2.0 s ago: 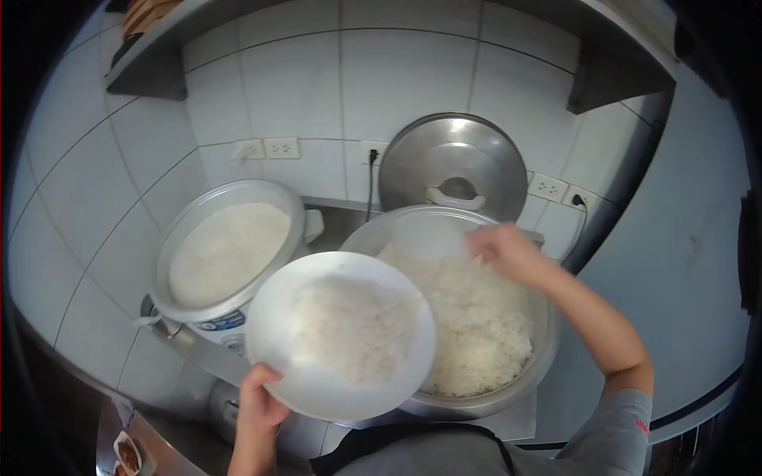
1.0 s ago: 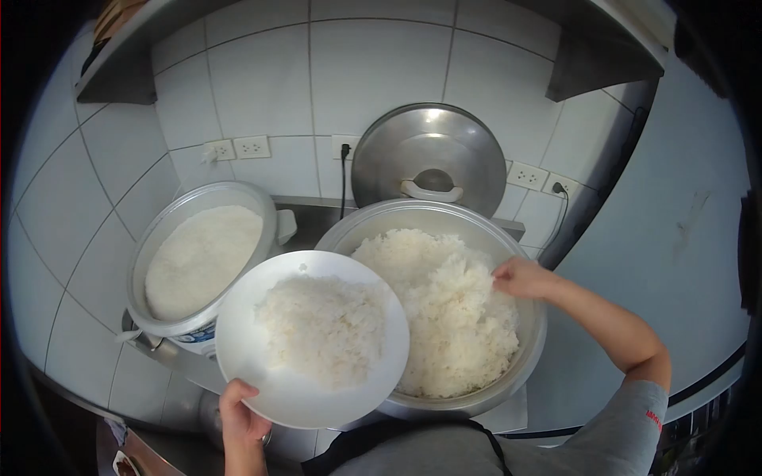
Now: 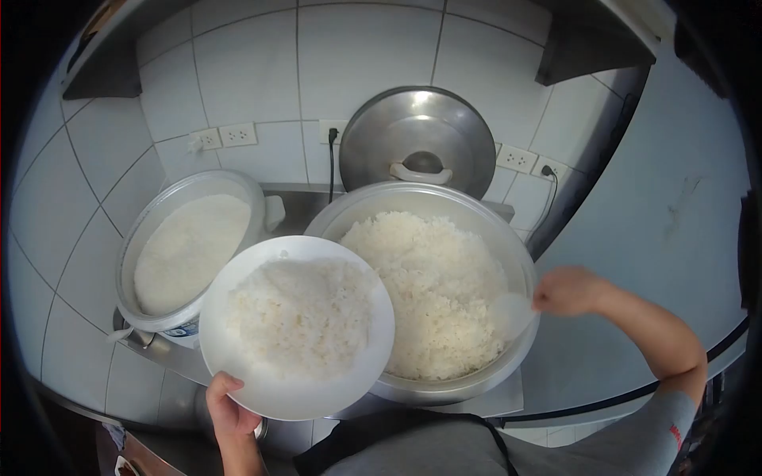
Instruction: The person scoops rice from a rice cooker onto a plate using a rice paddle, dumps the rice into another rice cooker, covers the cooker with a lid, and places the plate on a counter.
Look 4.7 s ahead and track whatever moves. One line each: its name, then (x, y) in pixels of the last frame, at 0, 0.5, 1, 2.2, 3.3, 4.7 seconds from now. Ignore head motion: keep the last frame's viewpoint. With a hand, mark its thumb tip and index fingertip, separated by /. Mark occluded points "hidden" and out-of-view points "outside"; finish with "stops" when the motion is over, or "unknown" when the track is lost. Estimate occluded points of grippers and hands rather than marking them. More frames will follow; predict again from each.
white round plate: (296, 327) (301, 322) (311, 320) (299, 327) (311, 326) (307, 324)
translucent white rice paddle: (514, 312) (441, 303) (434, 270) (433, 272) (321, 280) (455, 257)
left hand: (235, 380)/(247, 341) (238, 376)/(250, 337) (260, 374)/(272, 337) (236, 381)/(248, 339) (266, 378)/(278, 337) (248, 381)/(261, 337)
right hand: (539, 301)/(544, 302) (459, 312)/(466, 323) (464, 270)/(472, 284) (442, 271)/(444, 275) (387, 303)/(360, 286) (477, 256)/(484, 266)

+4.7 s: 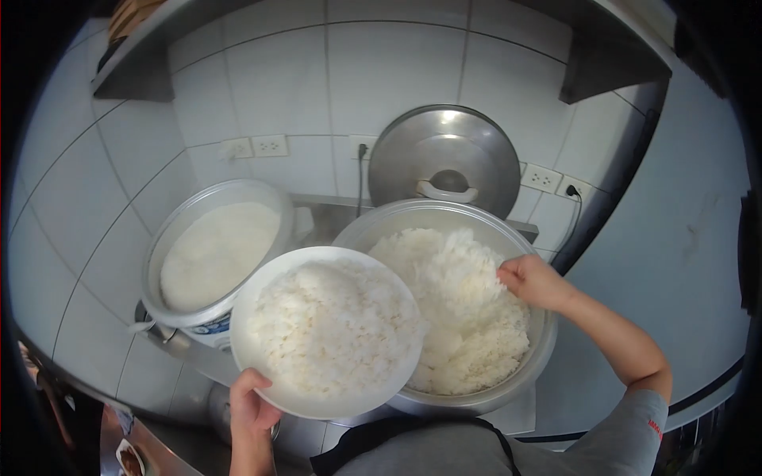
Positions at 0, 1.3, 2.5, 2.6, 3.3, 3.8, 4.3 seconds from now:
white round plate: (326, 332) (158, 208) (163, 247) (197, 273) (320, 348) (337, 345) (316, 337)
translucent white rice paddle: (474, 276) (182, 234) (422, 221) (418, 242) (459, 304) (424, 260) (401, 236)
left hand: (265, 381)/(281, 341) (144, 195)/(159, 179) (108, 284)/(120, 270) (131, 307)/(144, 291) (246, 384)/(258, 357) (266, 375)/(280, 353) (254, 379)/(265, 355)
right hand: (496, 276)/(502, 286) (207, 230)/(197, 225) (438, 212)/(443, 215) (435, 239)/(441, 242) (472, 309)/(475, 312) (466, 255)/(458, 253) (429, 221)/(425, 223)

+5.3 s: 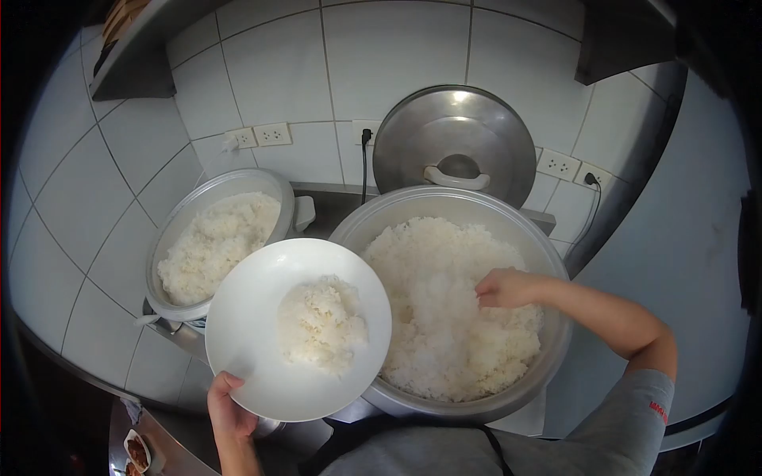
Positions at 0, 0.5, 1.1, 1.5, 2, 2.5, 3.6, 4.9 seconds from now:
white round plate: (298, 330) (322, 318) (320, 320) (322, 321) (323, 322) (318, 319) (304, 311) (299, 312)
translucent white rice paddle: (457, 297) (348, 278) (537, 303) (533, 332) (530, 337) (517, 316) (477, 274) (307, 275)
left hand: (237, 378)/(248, 349) (262, 353)/(277, 328) (245, 353)/(261, 332) (246, 354)/(262, 334) (247, 356)/(262, 338) (248, 356)/(262, 333) (240, 351)/(256, 323) (256, 359)/(272, 326)
right hand: (481, 303)/(488, 305) (403, 289)/(388, 282) (562, 303)/(561, 304) (549, 335)/(552, 339) (535, 348)/(537, 353) (533, 329)/(528, 332) (500, 273)/(499, 277) (357, 303)/(346, 296)

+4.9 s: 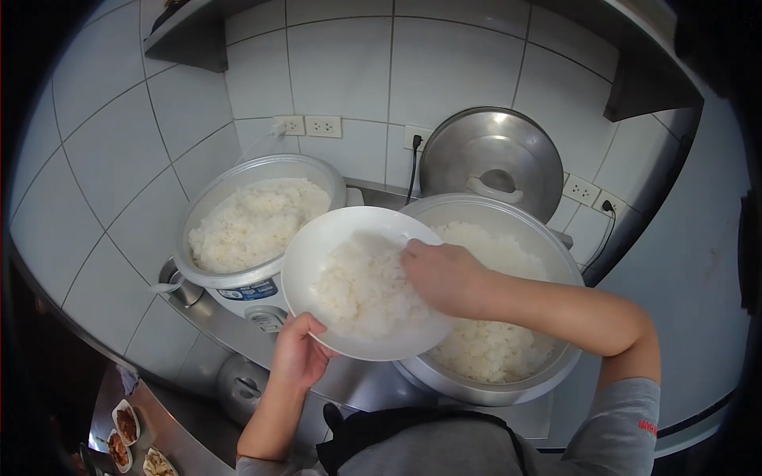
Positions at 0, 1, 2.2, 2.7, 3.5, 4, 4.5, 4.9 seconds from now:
white round plate: (369, 283) (369, 276) (368, 274) (389, 294) (364, 289) (367, 287) (378, 288) (380, 288)
translucent white rice paddle: (381, 250) (514, 347) (502, 322) (472, 247) (538, 297) (502, 317) (506, 250) (399, 249)
left hand: (318, 326)/(335, 296) (300, 324)/(316, 292) (300, 324)/(317, 291) (320, 342)/(335, 304) (286, 331)/(308, 299) (290, 331)/(310, 299) (309, 338)/(325, 301) (323, 339)/(333, 298)
right hand: (427, 279)/(414, 273) (527, 352)/(538, 358) (521, 330)/(529, 339) (507, 260)/(508, 266) (559, 301)/(559, 304) (512, 323)/(516, 330) (529, 254)/(532, 263) (446, 283)/(436, 275)

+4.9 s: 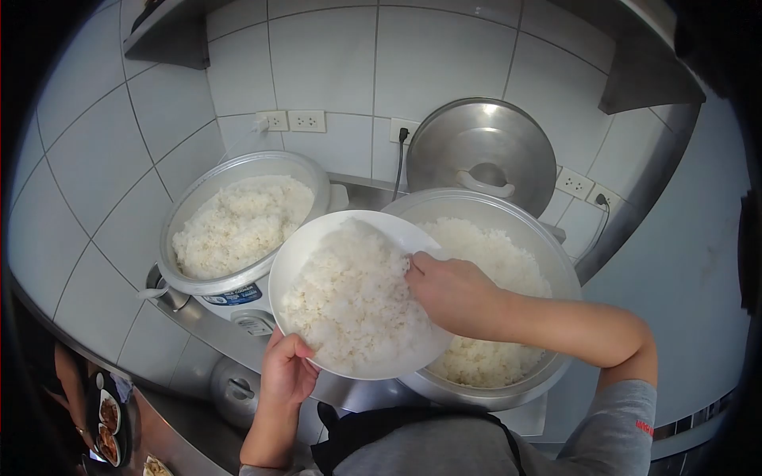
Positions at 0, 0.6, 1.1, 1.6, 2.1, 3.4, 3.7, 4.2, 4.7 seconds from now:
white round plate: (362, 295) (366, 297) (366, 298) (365, 298) (362, 289) (191, 157) (173, 148) (143, 153) (125, 175)
translucent white rice paddle: (381, 253) (529, 277) (519, 337) (507, 334) (414, 238) (214, 180) (226, 186) (208, 205) (215, 178)
left hand: (304, 350)/(314, 306) (286, 345)/(303, 310) (287, 350)/(303, 313) (283, 349)/(307, 314) (298, 343)/(318, 302) (176, 124)/(181, 124) (158, 119)/(169, 115) (115, 140)/(124, 135) (90, 177)/(97, 178)
right hand: (431, 289)/(421, 280) (550, 282)/(550, 282) (544, 341)/(549, 342) (522, 333)/(520, 332) (471, 258)/(461, 249) (242, 175)/(233, 170) (248, 191)/(242, 187) (229, 202)/(226, 203) (235, 173)/(230, 177)

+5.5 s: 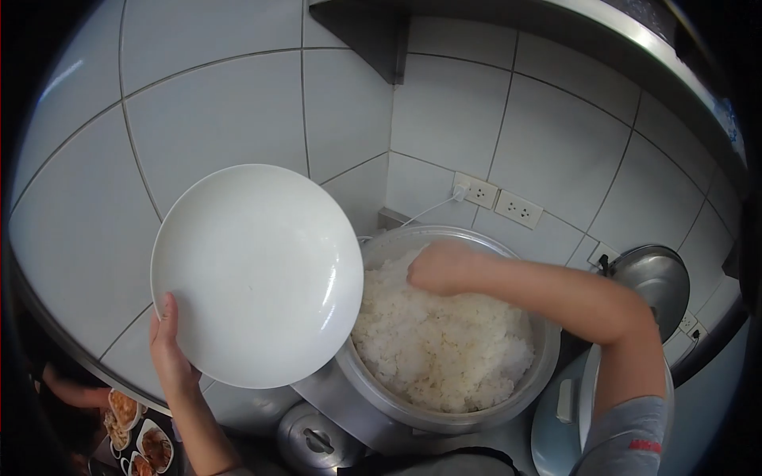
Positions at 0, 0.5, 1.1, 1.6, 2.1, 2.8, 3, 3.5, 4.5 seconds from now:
white round plate: (257, 276) (258, 283) (272, 304) (316, 333) (552, 420) (578, 450) (579, 449) (582, 449) (585, 430)
translucent white rice paddle: (399, 277) (409, 267) (521, 298) (559, 313) (651, 354) (632, 397) (633, 412) (633, 430) (621, 408)
left hand: (167, 296)/(179, 284) (169, 308)/(185, 297) (176, 327)/(195, 318) (218, 375)/(235, 345) (503, 443)/(507, 422) (544, 471)/(547, 454) (544, 468)/(550, 451) outside/(549, 457) (546, 472)/(557, 446)
right hand: (429, 280)/(430, 281) (450, 270)/(435, 268) (541, 308)/(533, 304) (584, 326)/(577, 322) (664, 357)/(662, 355) (638, 405)/(639, 408) (640, 421)/(641, 424) (645, 434)/(639, 432) (629, 412)/(630, 416)

